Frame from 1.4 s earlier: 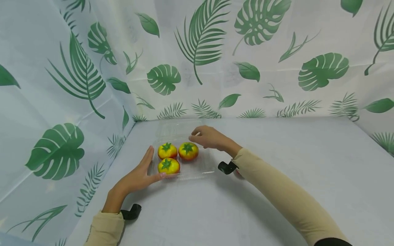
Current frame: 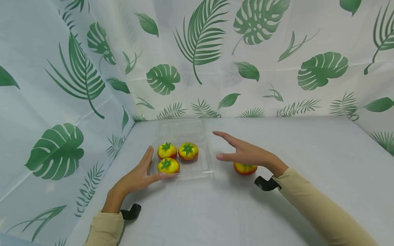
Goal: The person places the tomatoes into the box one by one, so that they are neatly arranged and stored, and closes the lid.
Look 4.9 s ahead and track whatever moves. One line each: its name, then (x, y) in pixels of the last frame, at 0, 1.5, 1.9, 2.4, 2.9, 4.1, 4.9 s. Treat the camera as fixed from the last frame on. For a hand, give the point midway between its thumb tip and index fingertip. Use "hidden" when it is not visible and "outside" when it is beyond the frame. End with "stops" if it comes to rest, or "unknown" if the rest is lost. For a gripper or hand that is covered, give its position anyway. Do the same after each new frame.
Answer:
yellow-red tomato with green top: (245, 168) (245, 168) (245, 165) (243, 163) (236, 157) (207, 148) (194, 157)
right hand: (221, 144) (252, 160) (252, 163) (251, 160) (244, 154) (214, 147) (201, 155)

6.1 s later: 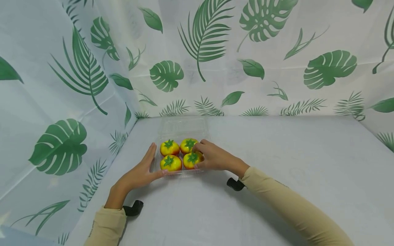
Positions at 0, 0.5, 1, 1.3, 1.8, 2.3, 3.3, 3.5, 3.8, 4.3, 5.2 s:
right hand: (200, 160) (201, 160) (205, 143) (216, 131) (219, 125) (215, 127) (217, 121) (217, 118) (216, 117) (220, 119) (217, 135)

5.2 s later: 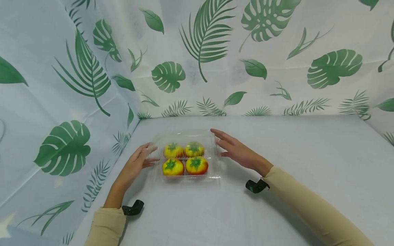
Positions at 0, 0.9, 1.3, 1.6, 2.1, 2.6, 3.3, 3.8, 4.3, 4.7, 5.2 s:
left hand: (158, 145) (162, 159) (166, 176) (166, 181) (165, 183) (165, 182) (165, 183) (165, 182) (165, 182) (164, 181) (164, 178)
right hand: (219, 135) (216, 143) (216, 144) (217, 144) (217, 144) (222, 146) (227, 172) (229, 178) (229, 179) (228, 181) (228, 183)

